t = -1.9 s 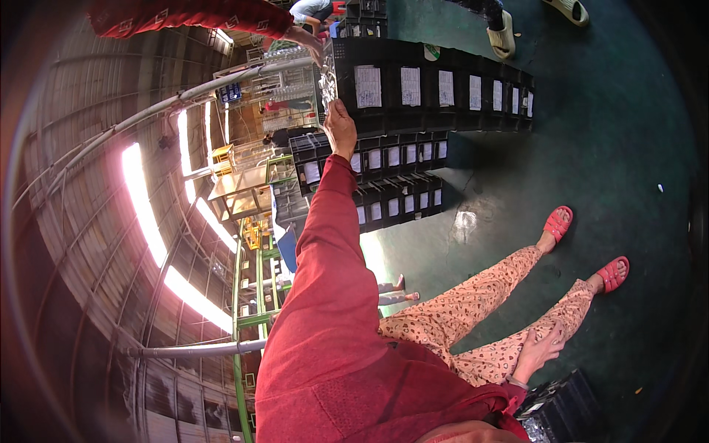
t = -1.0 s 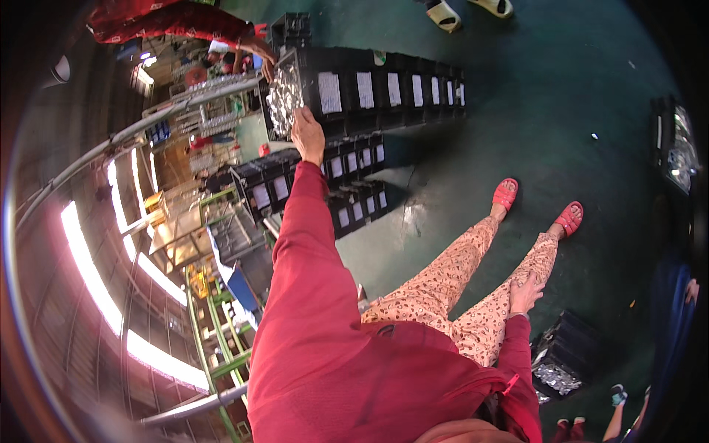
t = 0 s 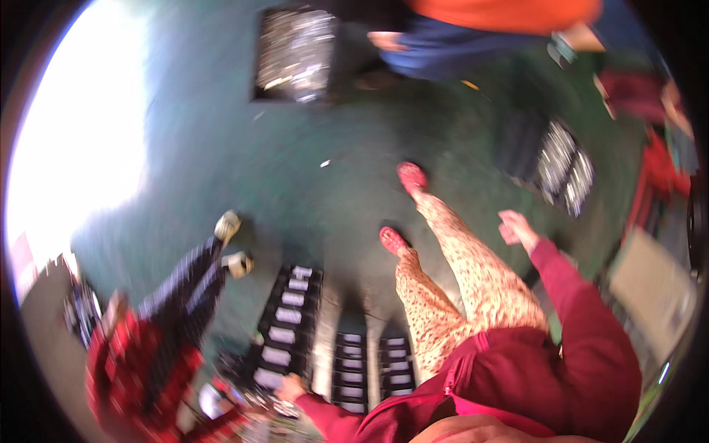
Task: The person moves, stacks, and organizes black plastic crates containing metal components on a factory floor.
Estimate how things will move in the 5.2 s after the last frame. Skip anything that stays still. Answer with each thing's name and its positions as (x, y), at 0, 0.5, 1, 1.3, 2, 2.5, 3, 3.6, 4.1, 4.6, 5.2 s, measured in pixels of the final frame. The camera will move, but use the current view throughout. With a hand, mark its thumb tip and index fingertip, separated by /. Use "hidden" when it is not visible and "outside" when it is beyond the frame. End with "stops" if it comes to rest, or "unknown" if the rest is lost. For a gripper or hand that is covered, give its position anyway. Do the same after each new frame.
left hand: (288, 372)/(285, 378) (412, 296)/(399, 284) (432, 310)/(412, 292) (438, 305)/(425, 295) (425, 315)/(423, 310) (288, 380)/(283, 381) (280, 372)/(279, 378) (273, 370)/(273, 375) (277, 374)/(280, 380) stops
right hand: (506, 224)/(502, 220) (479, 257)/(490, 248) (462, 319)/(463, 304) (466, 306)/(464, 296) (440, 284)/(441, 279) (386, 253)/(390, 247) (379, 221)/(377, 215) (263, 337)/(262, 338) (267, 373)/(265, 371) (251, 383)/(251, 380) (263, 364)/(263, 368)

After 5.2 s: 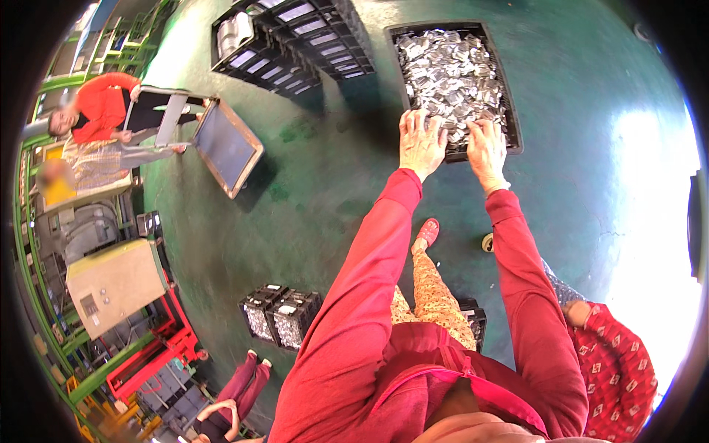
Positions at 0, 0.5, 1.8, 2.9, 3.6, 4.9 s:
left hand: (445, 132)/(439, 120) (447, 133)/(443, 122) (333, 338)/(335, 337) (331, 311)/(341, 320) (332, 307)/(338, 312) (305, 344)/(305, 345)
right hand: (471, 133)/(471, 121) (465, 95)/(462, 92) (490, 91)/(500, 74) (278, 319)/(280, 318) (284, 333)/(287, 331) (288, 309)/(287, 302)

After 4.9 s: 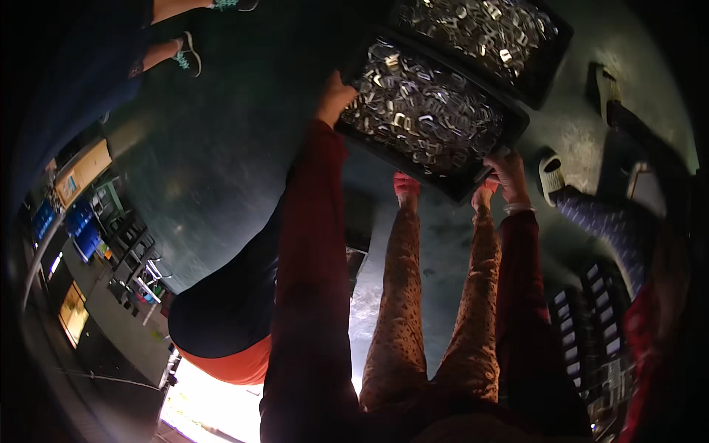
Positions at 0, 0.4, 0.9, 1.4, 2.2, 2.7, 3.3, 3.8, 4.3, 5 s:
black plastic crate of metal parts: (427, 111) (430, 194) (460, 289) (511, 277) (508, 212) (516, 227) (518, 241) (515, 233) (556, 237) (556, 238)
left hand: (350, 93)/(340, 78) (339, 182)/(341, 159) (375, 271)/(380, 257) (457, 277)/(469, 269) (484, 193)/(485, 187) (527, 182)/(527, 187) (537, 212)/(536, 213) (495, 200)/(506, 194) (553, 198)/(558, 192) (483, 171)/(485, 160)
right hand: (485, 157)/(493, 142) (482, 252)/(497, 243) (486, 340)/(512, 322) (525, 281)/(533, 271) (547, 247)/(552, 242) (500, 238)/(497, 236) (503, 258)/(501, 255) (483, 241)/(495, 237) (538, 243)/(536, 239) (540, 252)/(540, 252)

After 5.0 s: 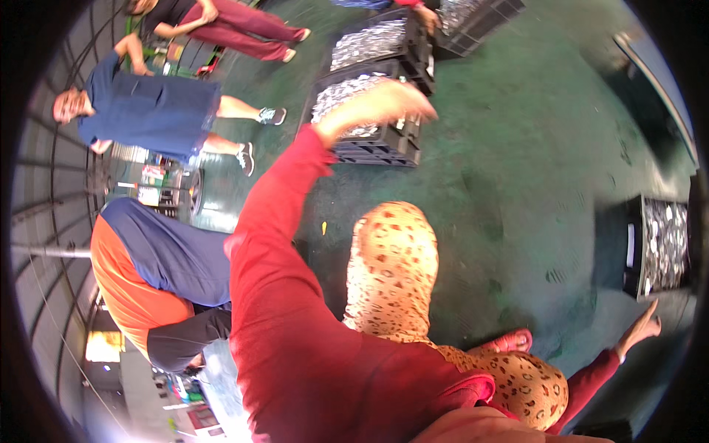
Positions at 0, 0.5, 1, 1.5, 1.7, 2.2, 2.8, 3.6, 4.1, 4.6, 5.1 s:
black plastic crate of metal parts: (360, 109) (360, 109) (329, 127) (456, 188) (513, 211) (504, 197) (507, 197) (522, 186) (530, 197) (529, 215) (530, 218)
left hand: (400, 113)/(412, 113) (295, 124)/(313, 129) (284, 126)/(292, 116) (369, 197)/(379, 206) (429, 213)/(443, 216) (445, 214)/(456, 216) (450, 214)/(460, 220) (431, 218)/(439, 220) (437, 164)/(453, 167) (495, 175)/(494, 172) (488, 180)/(487, 172)
right hand: (654, 293)/(655, 298) (412, 101)/(419, 102) (374, 88)/(380, 92) (529, 152)/(537, 156) (574, 184)/(579, 191) (569, 165)/(573, 150) (521, 166)/(526, 165) (483, 228)/(493, 212) (493, 247)/(501, 233) (534, 280)/(544, 283) (522, 277)/(531, 271)

